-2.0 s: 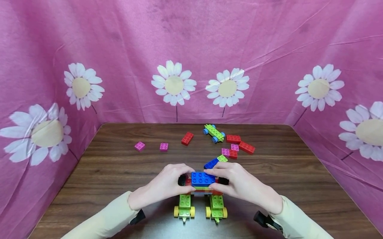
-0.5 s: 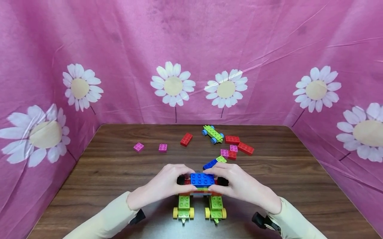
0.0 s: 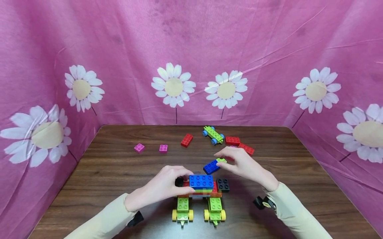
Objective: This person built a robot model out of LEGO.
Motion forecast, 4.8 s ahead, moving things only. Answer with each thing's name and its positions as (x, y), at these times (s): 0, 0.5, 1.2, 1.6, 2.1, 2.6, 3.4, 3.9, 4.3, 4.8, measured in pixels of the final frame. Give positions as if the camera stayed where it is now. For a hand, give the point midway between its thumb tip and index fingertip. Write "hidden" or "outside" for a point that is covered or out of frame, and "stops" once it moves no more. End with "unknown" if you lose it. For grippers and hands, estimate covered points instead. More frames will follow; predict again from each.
dark blue 2x4 brick: (211, 167) (211, 167) (209, 160) (203, 174) (201, 177) stops
right hand: (220, 164) (214, 169) (212, 164) (206, 178) (202, 183) (202, 182) (202, 183) (202, 183) (206, 182) (205, 182)

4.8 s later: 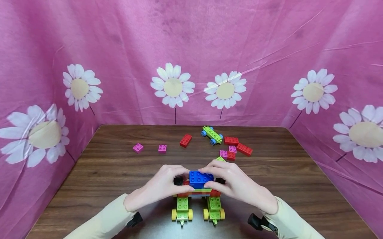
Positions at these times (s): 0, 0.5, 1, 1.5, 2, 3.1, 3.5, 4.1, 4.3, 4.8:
red 2x4 brick: (244, 149) (244, 149) (244, 149) (244, 149) (244, 149) (244, 149) (244, 149) (244, 149) (245, 150) (235, 149)
right hand: (205, 181) (205, 181) (205, 181) (205, 181) (206, 182) (228, 159) (249, 144) (250, 150) (252, 149) (240, 151)

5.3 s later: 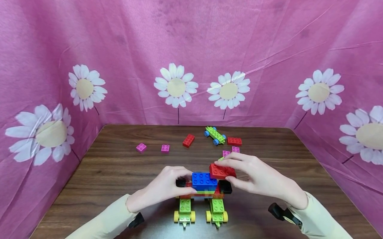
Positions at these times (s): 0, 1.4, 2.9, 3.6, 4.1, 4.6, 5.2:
red 2x4 brick: (189, 140) (189, 140) (189, 140) (189, 140) (190, 140) (187, 141) (193, 173)
left hand: (201, 188) (202, 186) (199, 175) (193, 143) (190, 143) (189, 143) (194, 175)
right hand: (226, 173) (220, 182) stops

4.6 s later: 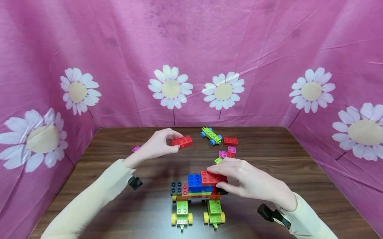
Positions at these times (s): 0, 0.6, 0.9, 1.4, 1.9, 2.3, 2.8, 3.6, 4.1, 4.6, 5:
red 2x4 brick: (181, 142) (187, 174) stops
left hand: (185, 145) (190, 177) (192, 177) (196, 176) (196, 176) (196, 176) (196, 174) (196, 175) (195, 175) (196, 176) (189, 171)
right hand: (216, 182) (217, 181) (216, 179) (215, 176) (215, 176) (215, 175) (214, 175) (214, 177) (214, 176) (211, 176) (205, 177)

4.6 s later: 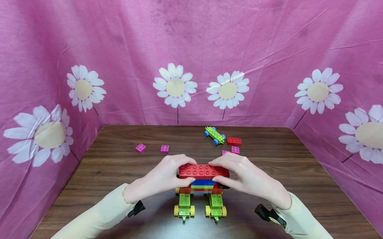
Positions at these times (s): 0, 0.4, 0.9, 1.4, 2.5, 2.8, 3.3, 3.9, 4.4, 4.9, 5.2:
pink 2x2 brick: (165, 149) (165, 149) (165, 149) (165, 149) (165, 146) (166, 143) (175, 153) (179, 166) stops
left hand: (199, 175) (192, 169) (147, 140) (160, 145) (167, 149) (168, 146) (178, 156) (182, 170) stops
right hand: (215, 176) (209, 176) (210, 175) (209, 175) (209, 175) (209, 175) (209, 175) (209, 175) (207, 175) (206, 175) (204, 173)

